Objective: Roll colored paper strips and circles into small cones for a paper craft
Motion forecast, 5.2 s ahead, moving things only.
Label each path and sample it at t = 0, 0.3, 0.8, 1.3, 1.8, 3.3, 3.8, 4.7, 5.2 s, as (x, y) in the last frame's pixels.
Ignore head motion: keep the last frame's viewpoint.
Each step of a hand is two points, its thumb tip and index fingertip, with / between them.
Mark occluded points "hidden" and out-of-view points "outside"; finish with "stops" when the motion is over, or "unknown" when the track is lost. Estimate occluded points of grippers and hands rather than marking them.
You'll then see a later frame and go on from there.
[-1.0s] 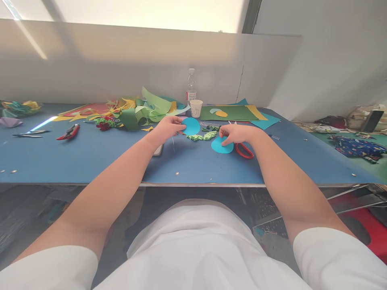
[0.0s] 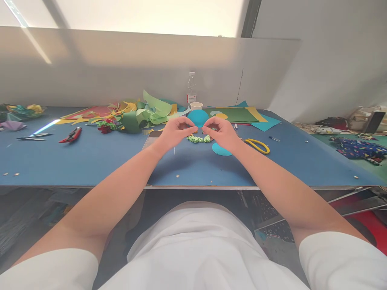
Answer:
blue paper circle: (198, 119) (199, 119) (199, 119) (200, 120) (200, 120) (200, 124) (201, 125) (199, 124) (200, 131)
left hand: (200, 129)/(194, 129) (201, 130)/(196, 132) (201, 128)/(195, 131) (202, 128)/(194, 131) (201, 129)/(192, 132) (200, 135)/(195, 127) (204, 136)/(201, 136) (201, 133)/(199, 135) (203, 141)/(198, 143)
right hand: (200, 129)/(204, 129) (198, 129)/(203, 131) (198, 130)/(203, 131) (197, 129)/(206, 133) (198, 129)/(208, 133) (199, 136)/(206, 119) (200, 137)/(207, 119) (206, 134)/(205, 132) (208, 142)/(208, 141)

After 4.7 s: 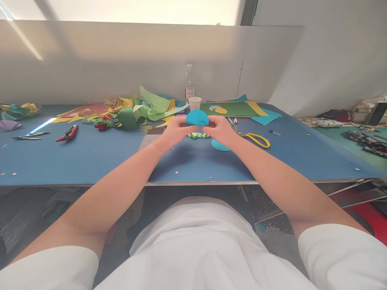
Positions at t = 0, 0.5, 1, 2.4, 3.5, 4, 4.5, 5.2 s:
blue paper circle: (197, 119) (198, 126) (201, 130) (197, 134) (195, 129) (186, 121) (196, 127) (196, 125)
left hand: (200, 128)/(197, 130) (201, 137)/(197, 138) (204, 139)/(194, 141) (202, 127)/(198, 132) (202, 123)/(193, 131) (189, 110)/(187, 115) (204, 126)/(200, 129) (197, 122)/(196, 124)
right hand: (205, 129)/(204, 128) (207, 137)/(206, 136) (210, 135)/(212, 135) (203, 133)/(205, 135) (202, 130)/(204, 133) (207, 131)/(209, 131) (201, 129)/(200, 127) (207, 126)/(202, 124)

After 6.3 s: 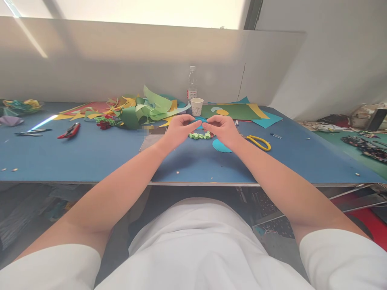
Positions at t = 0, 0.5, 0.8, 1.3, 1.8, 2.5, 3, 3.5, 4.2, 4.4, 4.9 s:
blue paper circle: (200, 123) (200, 122) (200, 123) (200, 124) (202, 128) (205, 130) (206, 131) (206, 130) (206, 130) (206, 130) (202, 128)
left hand: (202, 122)/(197, 129) (200, 121)/(192, 127) (201, 123)/(192, 128) (202, 125)/(199, 120) (203, 127)/(203, 124) (206, 129)/(199, 126) (207, 128)/(200, 126) (206, 128)/(200, 127) (206, 128)/(200, 127) (205, 127)/(201, 127) (201, 124)/(199, 123)
right hand: (200, 125)/(205, 129) (200, 125)/(208, 128) (200, 124)/(206, 125) (200, 126)/(205, 121) (202, 127)/(204, 122) (202, 124)/(206, 118) (202, 124)/(206, 117) (202, 123)/(207, 117) (202, 123)/(208, 117) (201, 123)/(208, 117) (201, 126)/(204, 117)

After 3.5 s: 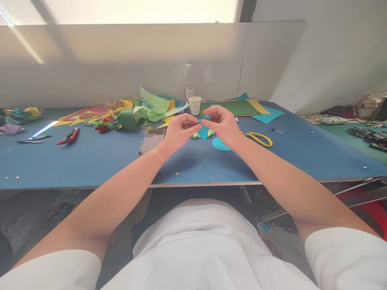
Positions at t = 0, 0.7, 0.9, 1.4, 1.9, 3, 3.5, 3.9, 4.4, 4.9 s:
blue paper circle: (204, 129) (204, 129) (204, 129) (200, 127) (200, 127) (197, 127) (197, 134) (195, 134) (195, 126) (197, 128)
left hand: (204, 127)/(198, 126) (204, 127)/(198, 127) (203, 126)/(199, 126) (199, 123)/(197, 122) (199, 124)/(197, 123) (197, 126)/(195, 122) (202, 126)/(199, 127) (199, 121)/(195, 126) (194, 116)/(191, 119) (202, 123)/(197, 128)
right hand: (199, 122)/(204, 115) (199, 122)/(205, 116) (199, 122)/(206, 116) (198, 125)/(202, 116) (201, 122)/(202, 111) (205, 120)/(207, 113) (199, 130)/(202, 118) (200, 134)/(199, 120) (202, 127)/(203, 130) (201, 128)/(203, 131)

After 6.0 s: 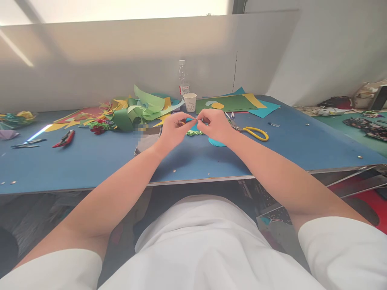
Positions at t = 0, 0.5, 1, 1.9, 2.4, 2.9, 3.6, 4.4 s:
blue paper circle: (192, 124) (194, 117) (194, 120) (194, 118) (196, 121) (196, 120) (193, 121) (196, 117)
left hand: (197, 122)/(196, 123) (189, 110)/(190, 115) (190, 112)/(191, 118) (198, 120)/(196, 122) (198, 125)/(200, 123) (194, 121)/(194, 124) (190, 117)/(181, 115) (196, 120)/(186, 113)
right hand: (200, 124)/(201, 125) (205, 118)/(205, 115) (198, 128)/(193, 119) (193, 120)/(199, 123) (196, 123)/(204, 124) (198, 121)/(205, 122) (198, 125)/(194, 122) (192, 123)/(202, 116)

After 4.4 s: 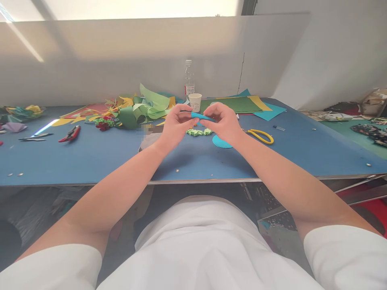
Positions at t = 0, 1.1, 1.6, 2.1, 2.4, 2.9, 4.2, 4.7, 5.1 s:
right hand: (196, 123)/(207, 117) (199, 119)/(205, 121) (196, 122)/(204, 124) (196, 122)/(204, 126) (196, 122)/(204, 125) (196, 122)/(204, 127) stops

